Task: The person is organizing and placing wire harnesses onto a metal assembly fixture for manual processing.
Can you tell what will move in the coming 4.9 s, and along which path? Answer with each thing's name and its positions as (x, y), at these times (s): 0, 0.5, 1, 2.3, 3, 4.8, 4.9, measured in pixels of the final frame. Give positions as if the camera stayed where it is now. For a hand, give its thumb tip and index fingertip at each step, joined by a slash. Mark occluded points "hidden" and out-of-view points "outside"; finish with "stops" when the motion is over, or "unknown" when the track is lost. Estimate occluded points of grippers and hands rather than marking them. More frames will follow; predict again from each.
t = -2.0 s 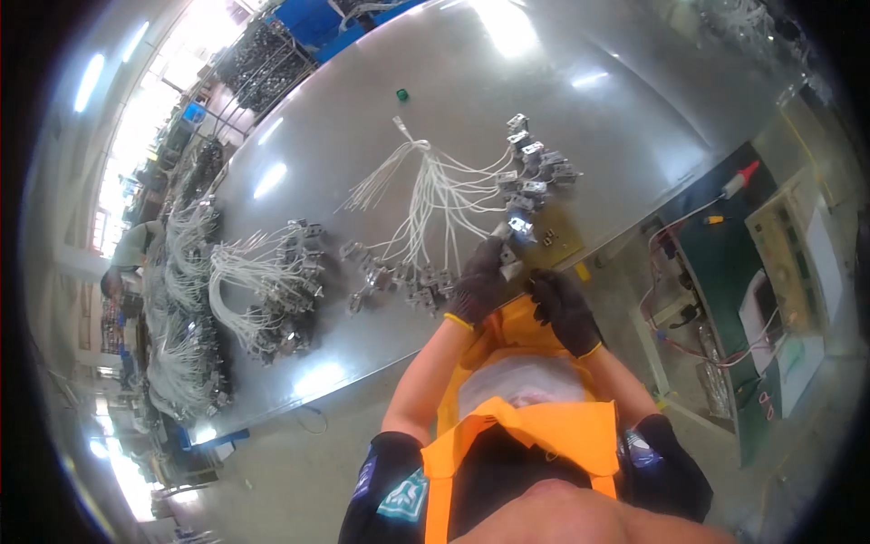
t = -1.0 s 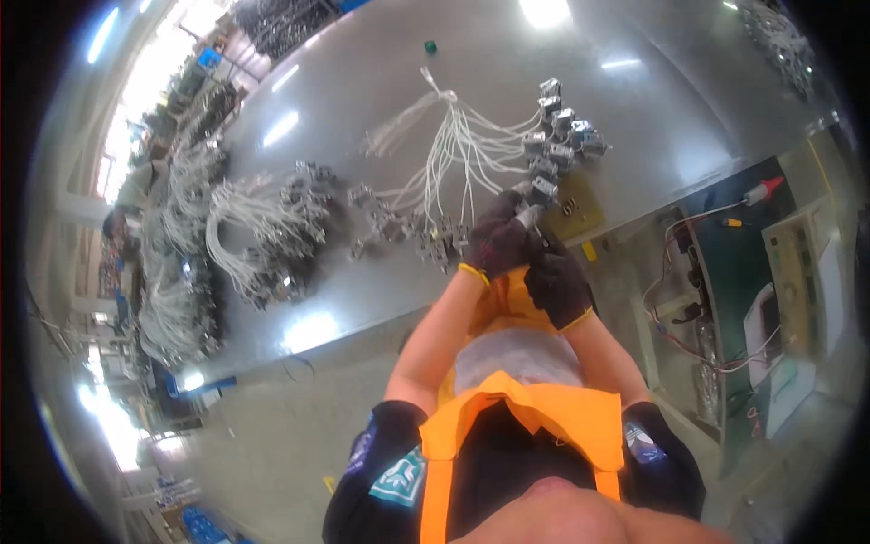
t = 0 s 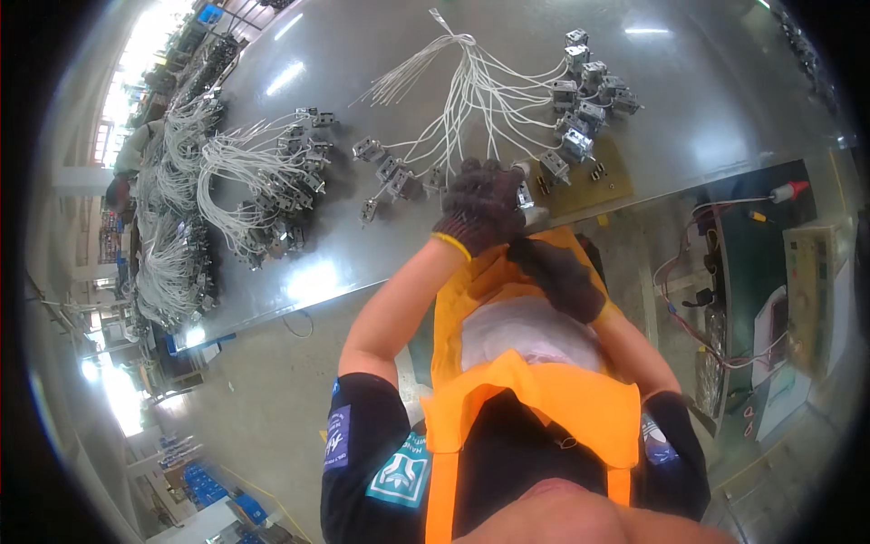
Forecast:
left hand: (532, 215)/(522, 172) (509, 215)/(509, 192) (537, 188)/(521, 153) (563, 189)/(545, 163) (567, 180)/(548, 163) (521, 213)/(514, 176) (537, 203)/(524, 160)
right hand: (523, 265)/(511, 250) (465, 292)/(455, 283) (600, 175)/(596, 149) (568, 217)/(568, 198) (556, 219)/(554, 203) (600, 154)/(598, 136) (607, 166)/(607, 149)

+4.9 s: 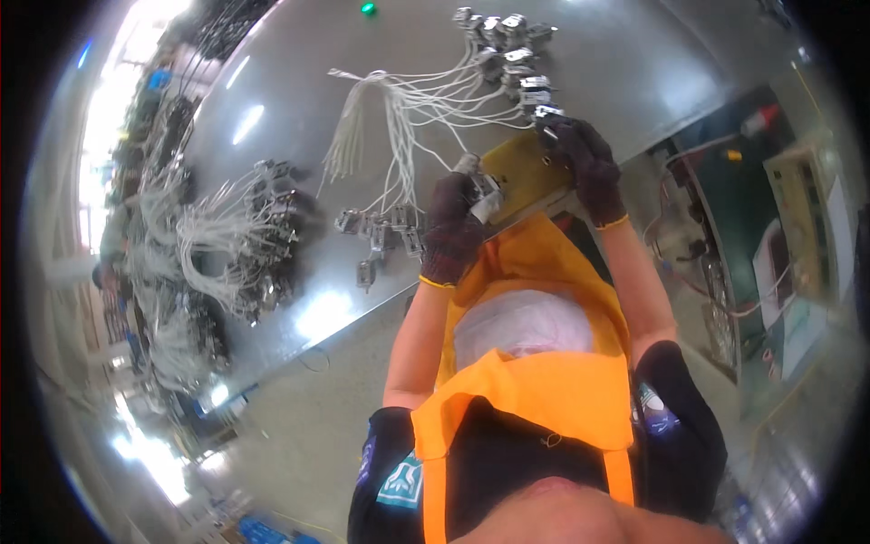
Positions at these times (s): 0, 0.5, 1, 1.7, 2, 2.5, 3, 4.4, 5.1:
left hand: (499, 203)/(478, 163) (520, 194)/(500, 173) (532, 177)/(505, 146) (523, 175)/(498, 155) (523, 175)/(500, 151) (515, 186)/(476, 144) (523, 175)/(491, 144) (520, 185)/(501, 154) (466, 262)/(432, 185)
right hand: (564, 147)/(561, 129) (560, 193)/(549, 190) (539, 215)/(533, 186) (523, 210)/(518, 196) (525, 213)/(519, 211) (544, 208)/(524, 208) (565, 154)/(550, 138) (536, 210)/(522, 211) (517, 216)/(504, 212)

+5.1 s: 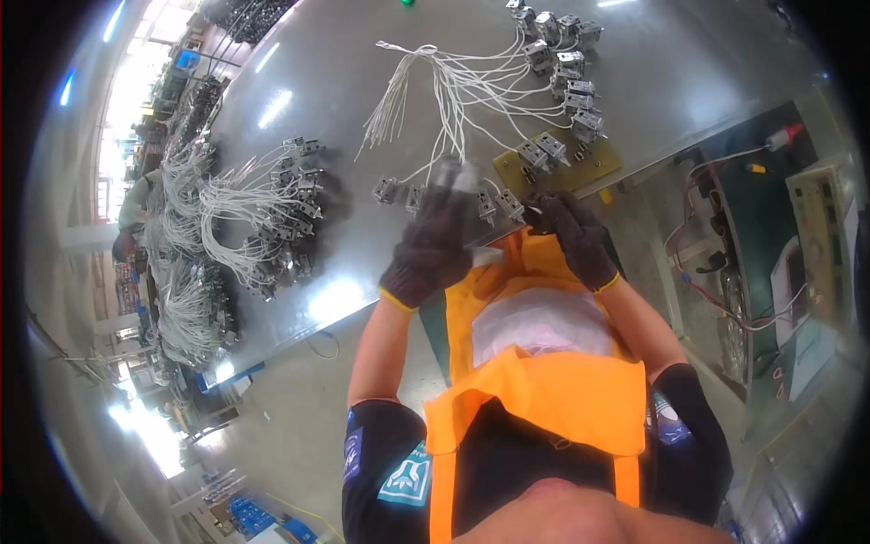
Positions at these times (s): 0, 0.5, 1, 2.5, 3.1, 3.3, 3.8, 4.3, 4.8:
bundle of white wires with metal sockets: (483, 109) (476, 107) (477, 104) (478, 93) (482, 92) (485, 90) (499, 88) (493, 91) (489, 94)
left hand: (497, 247)/(469, 166) (504, 234)/(495, 184) (530, 191)/(507, 157) (558, 179)/(534, 150) (548, 166)/(522, 129) (556, 167)/(529, 139) (573, 181)/(553, 147) (561, 169)/(536, 140) (547, 199)/(515, 153)
right hand: (552, 206)/(538, 201) (531, 212)/(522, 205) (542, 141)/(536, 133) (556, 200)/(542, 198) (597, 154)/(585, 144) (591, 159)/(585, 143) (569, 204)/(567, 186) (558, 202)/(550, 200) (563, 211)/(550, 209)

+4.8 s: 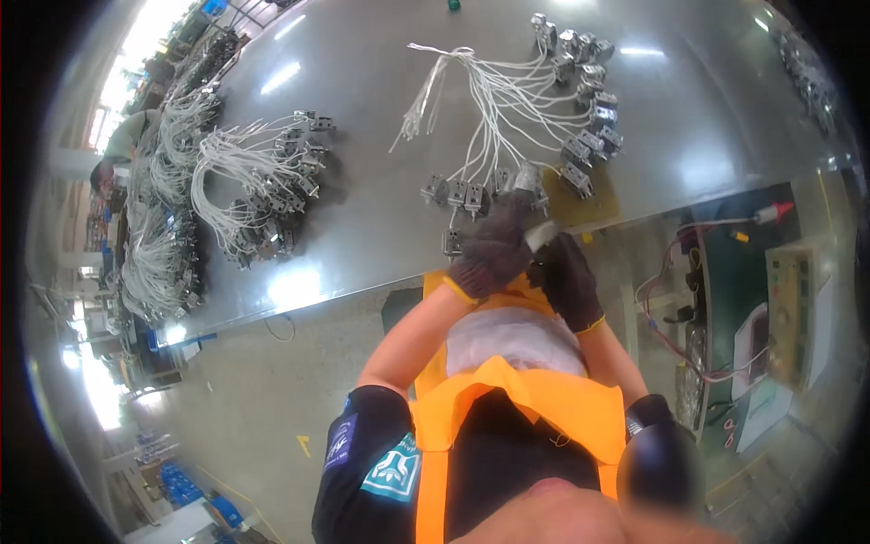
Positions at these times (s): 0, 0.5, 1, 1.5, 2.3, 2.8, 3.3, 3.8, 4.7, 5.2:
left hand: (545, 226)/(524, 177) (498, 201)/(503, 163) (506, 203)/(500, 169) (530, 210)/(525, 171) (554, 202)/(538, 173) (560, 208)/(553, 180) (559, 197)/(546, 171) (516, 227)/(503, 190) (522, 209)/(519, 173) (522, 213)/(517, 174)
right hand: (556, 240)/(545, 235) (511, 248)/(498, 241) (530, 218)/(520, 210) (570, 221)/(571, 209) (565, 228)/(562, 213) (554, 234)/(546, 220) (550, 231)/(539, 219) (542, 222)/(532, 206) (588, 202)/(573, 192) (473, 254)/(462, 238)

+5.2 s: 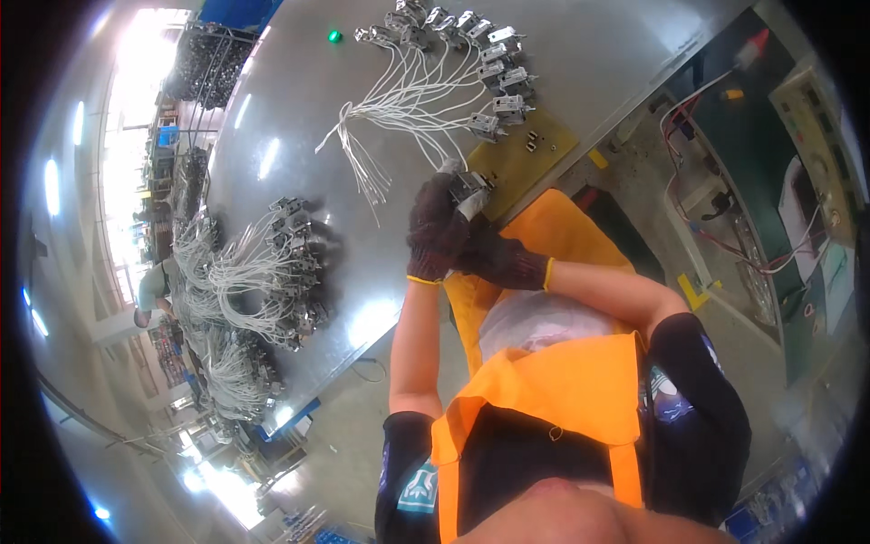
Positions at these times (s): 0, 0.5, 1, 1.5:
left hand: (480, 197)/(459, 163) (478, 192)/(454, 161) (493, 180)/(470, 156) (499, 176)/(472, 158)
right hand: (455, 259)/(439, 249) (540, 207)/(529, 203) (518, 209)/(510, 190) (511, 206)/(502, 200)

